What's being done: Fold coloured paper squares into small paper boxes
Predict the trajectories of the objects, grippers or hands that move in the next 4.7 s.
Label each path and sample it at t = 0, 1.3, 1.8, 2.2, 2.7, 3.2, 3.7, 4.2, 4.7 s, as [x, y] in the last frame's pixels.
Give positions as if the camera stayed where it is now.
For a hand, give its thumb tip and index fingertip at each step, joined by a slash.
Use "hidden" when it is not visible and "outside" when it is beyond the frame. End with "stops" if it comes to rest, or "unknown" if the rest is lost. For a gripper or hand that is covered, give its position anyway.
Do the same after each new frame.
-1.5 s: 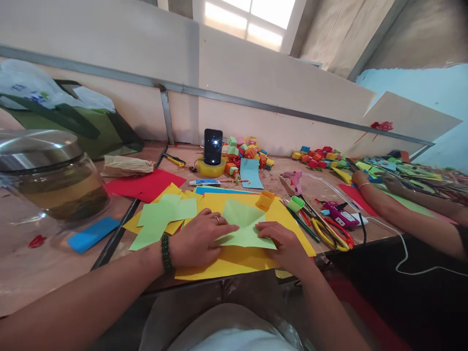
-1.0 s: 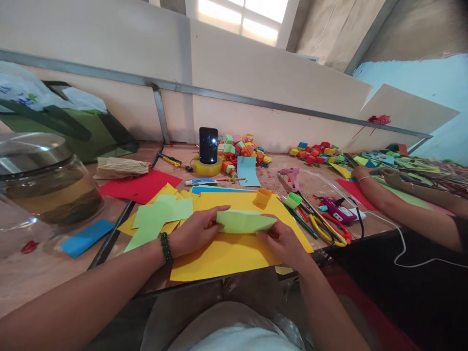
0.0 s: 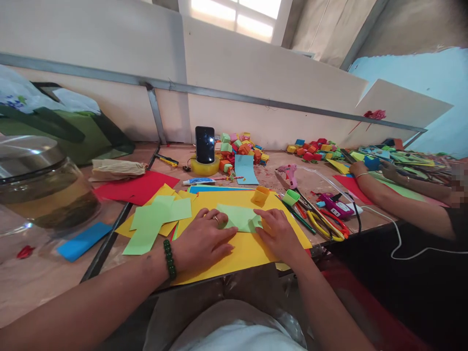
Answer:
light green paper square: [238, 218] [239, 229] [241, 223] [239, 218] [237, 214] [236, 216] [234, 219] [235, 214] [236, 214]
left hand: [230, 245]/[237, 234] [227, 244]/[242, 241] [214, 232]/[225, 233] [221, 226]/[222, 228] [226, 232]/[238, 224] [231, 242]/[238, 230] [197, 240]/[200, 242] [220, 225]/[218, 197] [221, 223]/[218, 199]
right hand: [260, 225]/[250, 216] [259, 233]/[247, 237] [265, 241]/[249, 231] [257, 229]/[250, 216] [256, 223]/[244, 218] [253, 232]/[239, 229] [281, 234]/[266, 232] [270, 228]/[259, 223] [276, 225]/[270, 226]

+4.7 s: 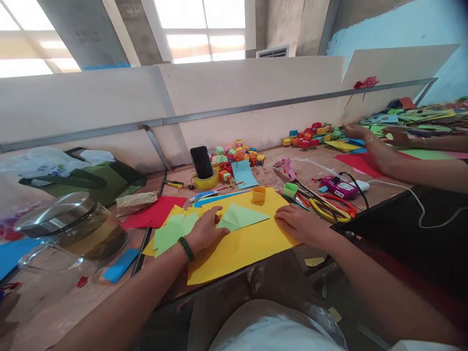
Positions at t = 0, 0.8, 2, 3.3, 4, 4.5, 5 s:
light green paper square: [241, 217] [226, 218] [224, 216] [224, 216] [228, 215] [229, 214] [222, 215]
left hand: [228, 229]/[222, 208] [225, 267]/[228, 243] [225, 252]/[230, 238] [223, 249]/[227, 249] [227, 247]/[230, 247] [227, 240]/[232, 234] [213, 233]/[217, 237]
right hand: [278, 220]/[275, 222] [246, 238]/[241, 240] [232, 223]/[239, 224] [231, 234]/[234, 219] [248, 216]/[241, 221] [253, 220]/[257, 225] [244, 223]/[249, 228]

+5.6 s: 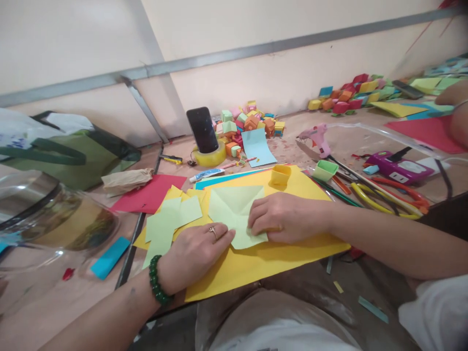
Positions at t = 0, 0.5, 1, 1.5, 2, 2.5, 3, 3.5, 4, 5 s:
left hand: [224, 238]/[231, 236] [225, 259]/[234, 258] [228, 262]/[234, 260] [229, 262]/[241, 255] [228, 263]/[240, 258] [234, 262]/[235, 261] [213, 233]/[216, 241] [233, 262]/[234, 260] [231, 267]/[233, 260] [226, 256]/[237, 253]
right hand: [268, 228]/[253, 241] [247, 226]/[254, 223] [249, 227]/[256, 224] [249, 227]/[257, 226] [247, 232]/[246, 214] [273, 216]/[256, 215] [265, 205]/[260, 212] [262, 234]/[251, 241] [241, 221]/[253, 217] [242, 220]/[252, 216]

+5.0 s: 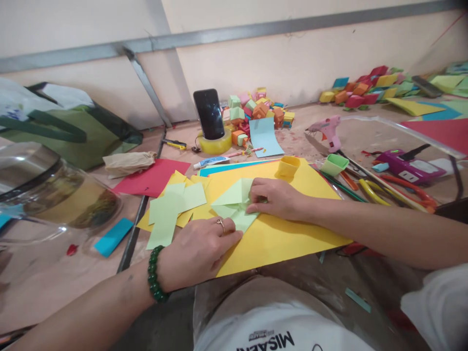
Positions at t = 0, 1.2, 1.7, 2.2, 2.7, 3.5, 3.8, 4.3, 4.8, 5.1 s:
left hand: [230, 241]/[240, 240] [227, 246]/[246, 235] [233, 243]/[248, 238] [242, 234]/[241, 232] [227, 229]/[238, 221] [225, 247]/[234, 243] [225, 247]/[235, 243] [230, 247]/[240, 238] stops
right hand: [246, 209]/[256, 205] [246, 208]/[257, 205] [266, 202]/[255, 195] [281, 195]/[251, 190] [258, 213]/[258, 218] [245, 212]/[253, 211] [245, 210]/[252, 211] [245, 210]/[252, 212] [251, 191]/[248, 198] [253, 201]/[256, 186]

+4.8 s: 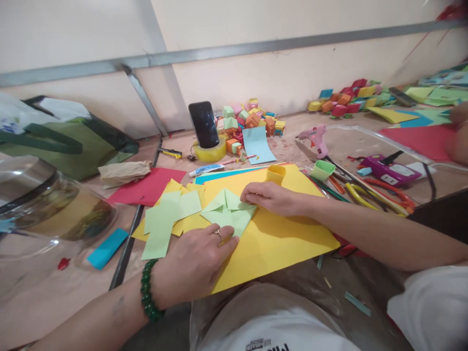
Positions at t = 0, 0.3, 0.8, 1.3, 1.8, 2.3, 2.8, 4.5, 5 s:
light green paper square: [229, 212] [229, 211] [232, 215] [230, 214] [229, 217] [227, 221] [205, 178] [219, 213] [221, 212]
left hand: [225, 251]/[235, 245] [225, 251]/[235, 244] [217, 222]/[227, 217] [222, 216]/[216, 182] [221, 219]/[217, 198] [219, 201]/[223, 192] [190, 175]/[181, 179] [208, 186]/[204, 197] [212, 186]/[210, 196]
right hand: [246, 197]/[243, 204] [247, 207]/[250, 192] [244, 220]/[243, 199] [241, 220]/[236, 194] [241, 216]/[233, 194] [239, 200]/[236, 192] [212, 166]/[216, 151] [231, 186]/[207, 191] [229, 188]/[207, 191]

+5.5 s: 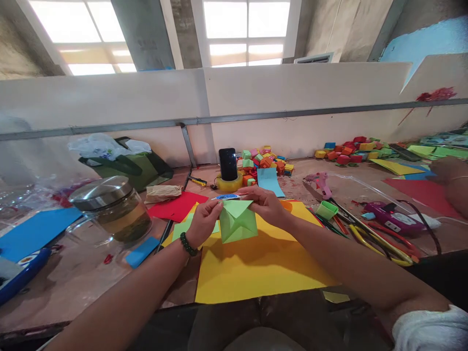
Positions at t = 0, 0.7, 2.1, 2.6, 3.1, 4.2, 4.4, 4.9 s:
light green paper square: [237, 220] [241, 222] [245, 226] [247, 222] [235, 216] [236, 215] [238, 218] [229, 201]
left hand: [229, 203]/[225, 214] [229, 206]/[228, 214] [238, 212]/[232, 219] [232, 205]/[232, 212] [234, 204]/[231, 206] [227, 200]/[229, 208] [227, 201]/[231, 208] [228, 201]/[227, 200]
right hand: [247, 205]/[236, 198] [241, 200]/[243, 205] [245, 195]/[252, 200] [244, 197]/[244, 193] [235, 221]/[234, 196] [238, 221]/[232, 206] [235, 217]/[237, 208] [248, 200]/[241, 176]

